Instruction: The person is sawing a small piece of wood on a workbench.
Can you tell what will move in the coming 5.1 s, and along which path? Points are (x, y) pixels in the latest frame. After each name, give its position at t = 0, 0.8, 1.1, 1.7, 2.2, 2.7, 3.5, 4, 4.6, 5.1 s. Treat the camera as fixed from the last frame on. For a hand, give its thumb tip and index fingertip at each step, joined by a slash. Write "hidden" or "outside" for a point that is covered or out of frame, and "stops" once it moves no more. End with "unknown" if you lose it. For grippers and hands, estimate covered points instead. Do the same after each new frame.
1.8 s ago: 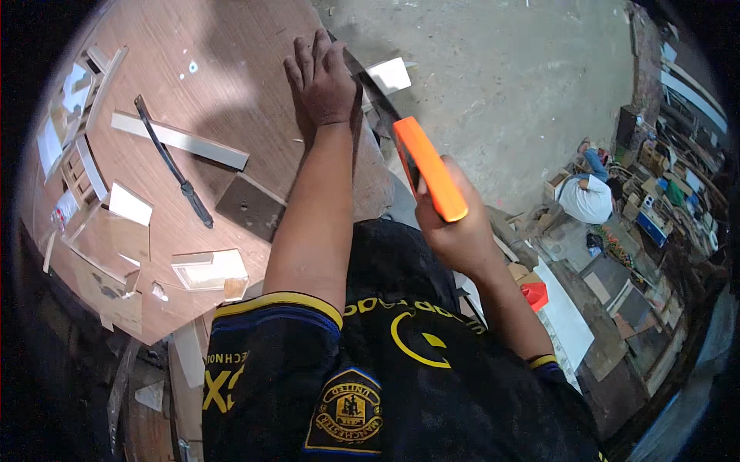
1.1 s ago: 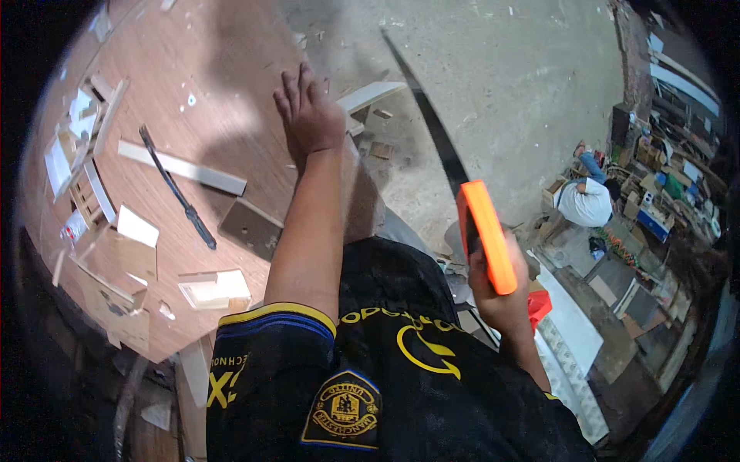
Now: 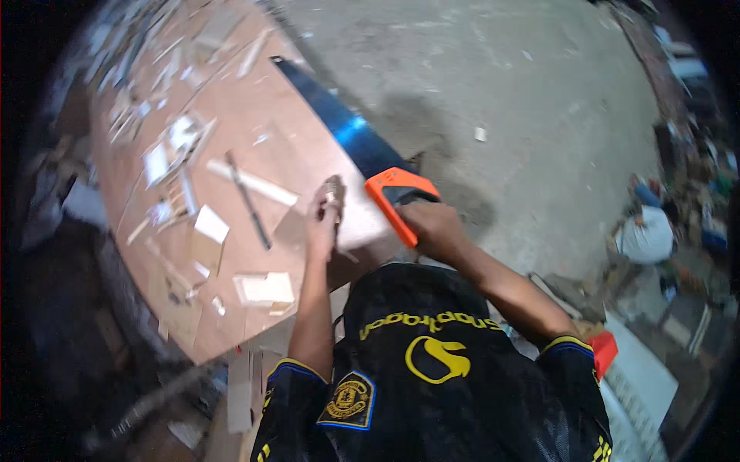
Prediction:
hand saw with orange handle: (361, 144) (302, 162) (304, 172) stops
small square wood piece: (333, 206) (297, 253) (322, 229) (372, 175) (359, 199) (362, 203) (393, 180) (392, 162) (347, 368) (370, 376)
small pale wood offcut: (480, 134) (480, 134) (480, 134) (480, 134) (480, 134) (482, 139) (497, 130) (434, 124) (364, 347) (335, 284)
left hand: (333, 204)/(323, 190) (289, 255)/(296, 235) (320, 231)/(324, 217) (376, 186)/(362, 173) (364, 207)/(355, 195) (370, 207)/(356, 200) (394, 193)/(385, 177) (400, 178)/(391, 170) (346, 367)/(331, 366) (365, 374)/(353, 375)
right hand: (407, 229)/(402, 218) (359, 215)/(352, 207) (350, 226)/(348, 216) (480, 201)/(478, 196) (485, 168)/(484, 169) (472, 152)/(475, 145) (489, 141)/(488, 140) (439, 148)/(433, 138) (377, 343)/(342, 326) (342, 290)/(303, 276)

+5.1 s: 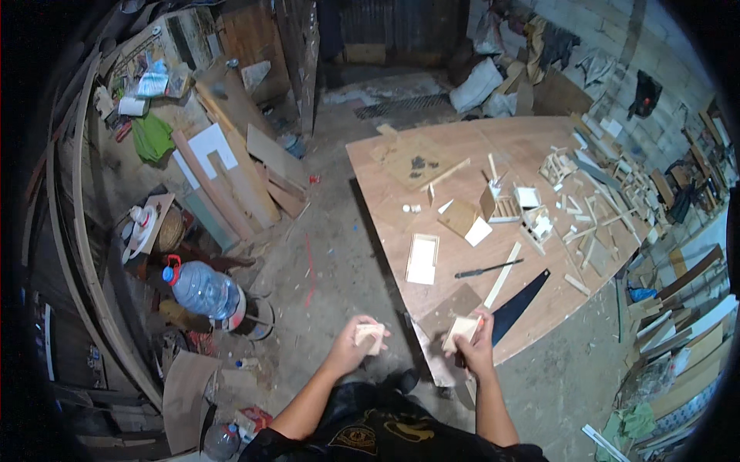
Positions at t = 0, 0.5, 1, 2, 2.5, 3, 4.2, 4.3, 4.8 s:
small square wood piece: (369, 337) (326, 285) (361, 257) (421, 270) (431, 258) (453, 258) (472, 245) (476, 243) (468, 263)
small pale wood offcut: (461, 333) (477, 336) (390, 286) (438, 260) (439, 253) (456, 256) (476, 239) (481, 238) (473, 260)
long metal file with black handle: (488, 268) (488, 268) (488, 268) (488, 268) (488, 268) (496, 270) (513, 248) (505, 243) (493, 240)
left hand: (375, 334)/(374, 323) (331, 280)/(331, 272) (365, 257)/(370, 256) (408, 267)/(413, 266) (429, 254)/(432, 252) (452, 261)/(454, 256) (461, 252)/(473, 246) (469, 252)/(479, 244) (467, 273)/(466, 254)
right hand: (456, 337)/(475, 312) (478, 328)/(500, 317) (406, 291)/(414, 290) (427, 280)/(430, 285) (442, 273)/(451, 274) (464, 277)/(473, 285) (468, 303)/(483, 303) (466, 304)/(480, 301) (471, 319)/(487, 312)

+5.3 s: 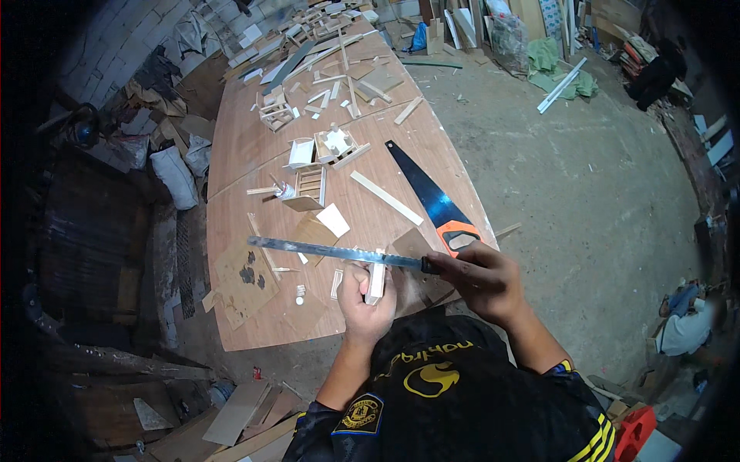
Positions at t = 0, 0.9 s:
small square wood piece: (372, 281) (343, 281)
small pale wood offcut: (378, 282) (349, 282)
left hand: (387, 269)/(369, 287) (371, 273)/(357, 284)

